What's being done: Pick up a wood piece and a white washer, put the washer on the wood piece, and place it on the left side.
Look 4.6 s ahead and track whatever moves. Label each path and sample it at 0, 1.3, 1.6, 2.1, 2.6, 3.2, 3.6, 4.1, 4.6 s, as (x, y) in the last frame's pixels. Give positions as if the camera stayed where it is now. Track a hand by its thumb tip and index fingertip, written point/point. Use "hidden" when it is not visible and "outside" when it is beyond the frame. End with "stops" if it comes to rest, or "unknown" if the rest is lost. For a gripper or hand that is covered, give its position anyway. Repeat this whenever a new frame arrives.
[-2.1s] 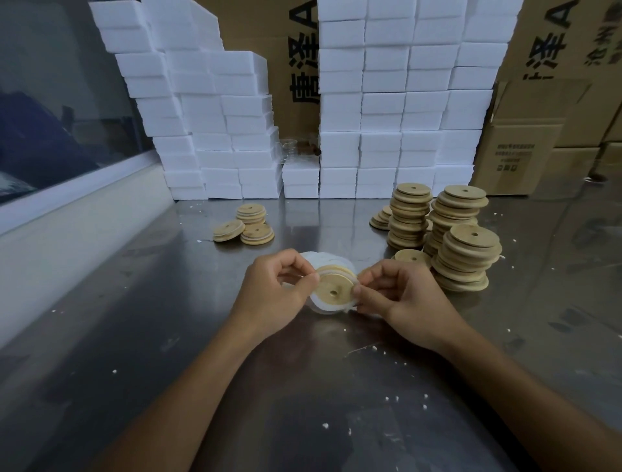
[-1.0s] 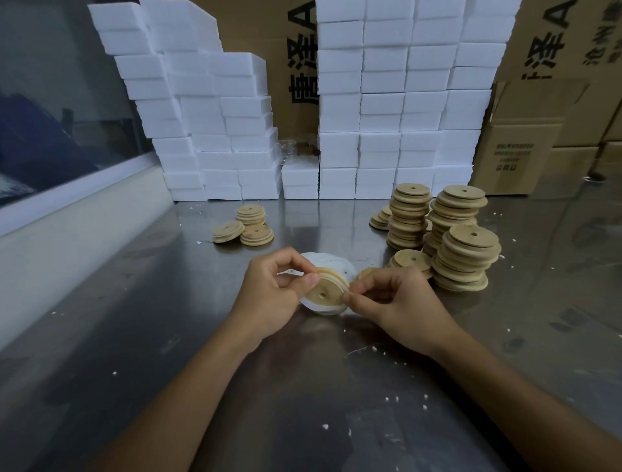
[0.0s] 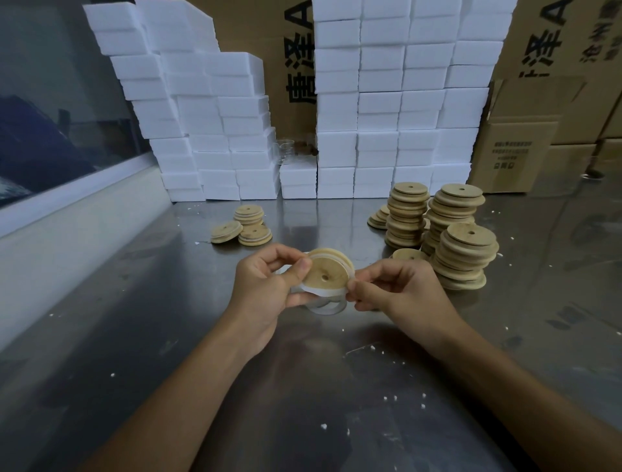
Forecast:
round wooden lid with hole: (326, 272) (332, 273) (333, 270) (332, 272) (328, 270) (334, 284) (340, 282) (333, 284) (341, 285)
translucent white washer: (324, 277) (330, 278) (332, 276) (332, 277) (328, 274) (334, 286) (339, 285) (332, 287) (340, 287)
left hand: (307, 262)/(305, 263) (322, 263)/(325, 256) (321, 261)/(321, 259) (317, 260)/(317, 259) (312, 260)/(311, 262) (328, 270)/(335, 268) (332, 268)/(336, 268) (318, 274)/(325, 271) (330, 275)/(335, 272)
right hand: (351, 285)/(350, 287) (350, 276)/(348, 273) (351, 269)/(350, 263) (358, 269)/(355, 268) (352, 273)/(351, 278) (352, 278)/(347, 272) (359, 270)/(357, 271) (347, 281)/(350, 279) (356, 279)/(357, 277)

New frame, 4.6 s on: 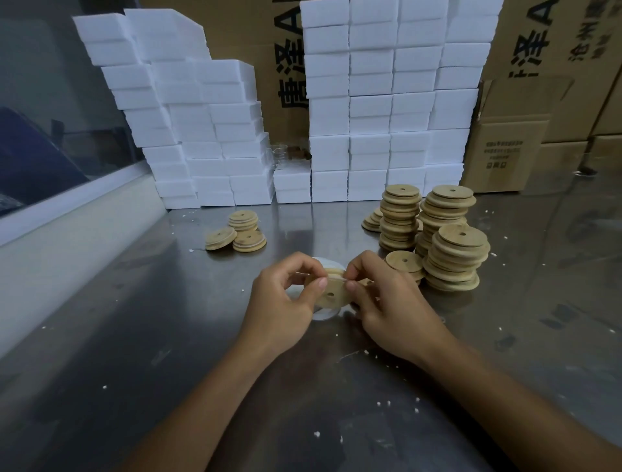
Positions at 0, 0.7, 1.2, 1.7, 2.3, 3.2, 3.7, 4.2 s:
round wooden lid with hole: (331, 291) (323, 290) (340, 282) (294, 256) (208, 238) (215, 246) (212, 255) (212, 255)
translucent white washer: (331, 292) (323, 291) (339, 284) (294, 259) (208, 241) (210, 251) (212, 257) (212, 257)
left hand: (323, 280)/(327, 278) (320, 274)/(325, 276) (318, 271)/(317, 276) (267, 259)/(275, 259) (195, 250)/(199, 257) (224, 252)/(231, 254) (283, 279)/(277, 274) (319, 298)/(318, 305)
right hand: (348, 284)/(349, 282) (335, 281)/(337, 281) (347, 268)/(353, 271) (342, 276)/(347, 261) (348, 275)/(348, 279) (353, 271)/(354, 275) (365, 278)/(378, 253) (345, 300)/(367, 260)

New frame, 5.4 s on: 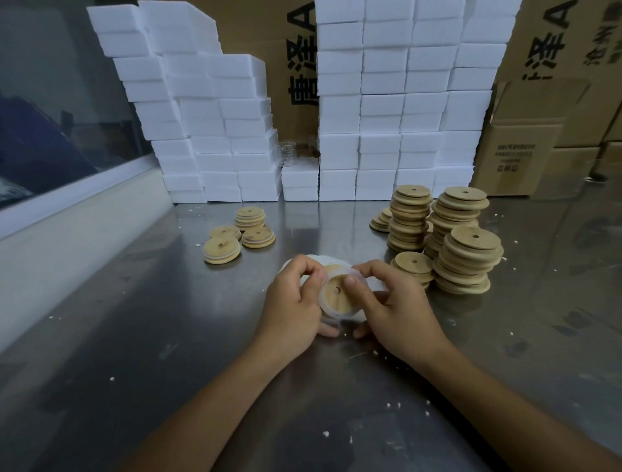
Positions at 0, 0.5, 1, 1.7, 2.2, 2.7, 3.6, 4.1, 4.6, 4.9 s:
translucent white washer: (342, 296) (365, 298) (367, 296) (351, 293) (344, 287) (344, 292) (340, 299) (338, 292) (341, 287) (338, 300)
left hand: (321, 269)/(325, 281) (376, 301)/(347, 268) (357, 304)/(356, 300) (328, 283)/(332, 280) (327, 280)/(328, 282) (330, 278)/(330, 276) (318, 281)/(320, 283) (312, 289)/(313, 290) (324, 281)/(322, 280) (327, 285)/(329, 281)
right hand: (346, 277)/(347, 282) (350, 276)/(348, 278) (357, 276)/(356, 280) (343, 290)/(346, 279) (346, 282)/(354, 270) (353, 275)/(354, 278) (352, 282)/(353, 283) (357, 286)/(355, 285) (356, 282)/(357, 278) (348, 284)/(345, 279)

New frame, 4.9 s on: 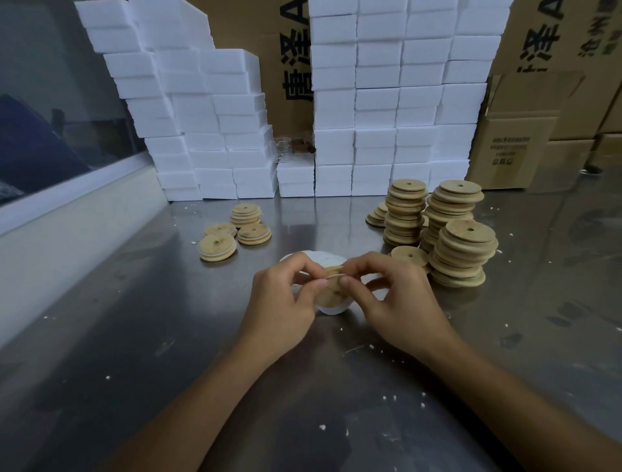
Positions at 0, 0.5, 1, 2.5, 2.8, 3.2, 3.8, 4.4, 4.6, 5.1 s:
round wooden lid with hole: (333, 287) (331, 289) (329, 286) (326, 279) (324, 277) (324, 277) (340, 273) (344, 292) (343, 286) (344, 273)
translucent white washer: (333, 295) (331, 293) (328, 291) (326, 283) (325, 280) (325, 280) (340, 272) (344, 290) (343, 284) (343, 274)
left hand: (322, 280)/(324, 277) (316, 281)/(316, 281) (313, 279)/(311, 279) (310, 274)/(308, 274) (306, 271)/(304, 271) (306, 269)/(302, 270) (320, 287)/(316, 283) (328, 281)/(327, 283) (321, 275)/(320, 278) (314, 274)/(321, 284)
right hand: (344, 279)/(340, 274) (350, 285)/(350, 280) (346, 288)/(348, 286) (352, 280)/(353, 278) (347, 279)/(346, 279) (349, 280)/(348, 279) (351, 269)/(357, 259) (344, 282)/(332, 271) (339, 279)/(334, 256) (348, 264)/(356, 244)

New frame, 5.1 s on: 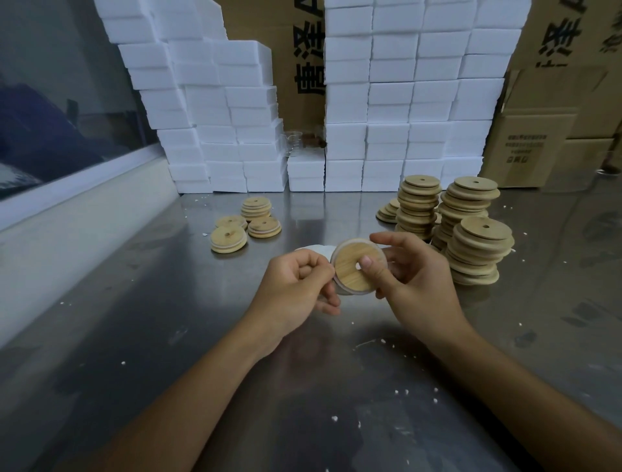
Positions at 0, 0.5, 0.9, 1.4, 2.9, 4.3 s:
round wooden lid with hole: (359, 267) (277, 229) (269, 218) stops
translucent white washer: (358, 268) (277, 230) (270, 221) (265, 223) stops
round wooden lid with hole: (423, 248) (423, 248) (423, 248) (423, 248) (405, 255) (352, 284)
translucent white washer: hidden (313, 293) (313, 293) (313, 293) (313, 287) (349, 288)
left hand: (326, 268)/(334, 277) (267, 239)/(270, 242) (265, 221)/(268, 223) (249, 230)/(252, 224) (321, 293)/(320, 291) (349, 265)/(346, 266)
right hand: (361, 258)/(369, 239) (376, 256)/(373, 258) (367, 260)/(364, 261) (371, 259)/(368, 259) (388, 257)/(389, 249) (361, 261)/(344, 269)

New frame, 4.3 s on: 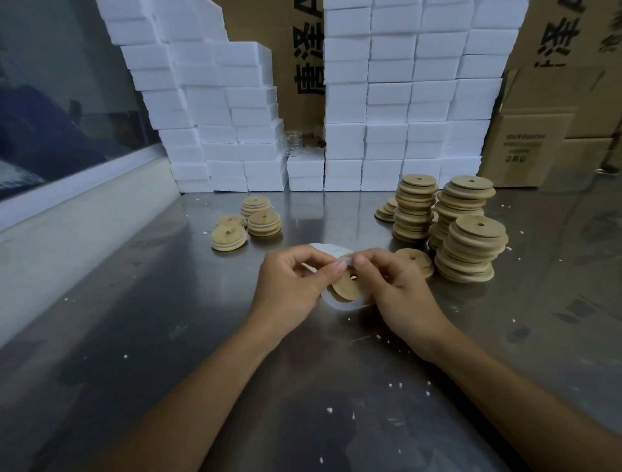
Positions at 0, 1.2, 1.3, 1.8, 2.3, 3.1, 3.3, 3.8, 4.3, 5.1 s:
round wooden lid with hole: (347, 280) (339, 282) (339, 281) (339, 283) (333, 283) (330, 287) (331, 287) (333, 282) stops
translucent white washer: (345, 284) (339, 286) (339, 286) (339, 290) (333, 287) (331, 282) stops
left hand: (345, 262)/(342, 264) (329, 265)/(336, 260) (328, 266)/(335, 260) (330, 271)/(332, 262) (319, 275)/(318, 268) (308, 280)/(305, 280) (309, 280)/(306, 280) (313, 280)/(308, 278) (329, 270)/(329, 268) (318, 270)/(315, 269)
right hand: (357, 258)/(340, 266) (353, 273)/(354, 272) (353, 273)/(354, 272) (355, 276)/(359, 277) (353, 280)/(352, 278) (352, 282)/(352, 281) (351, 280)/(353, 283) (351, 285)/(352, 280) (347, 280)/(350, 276) (352, 283)/(352, 278)

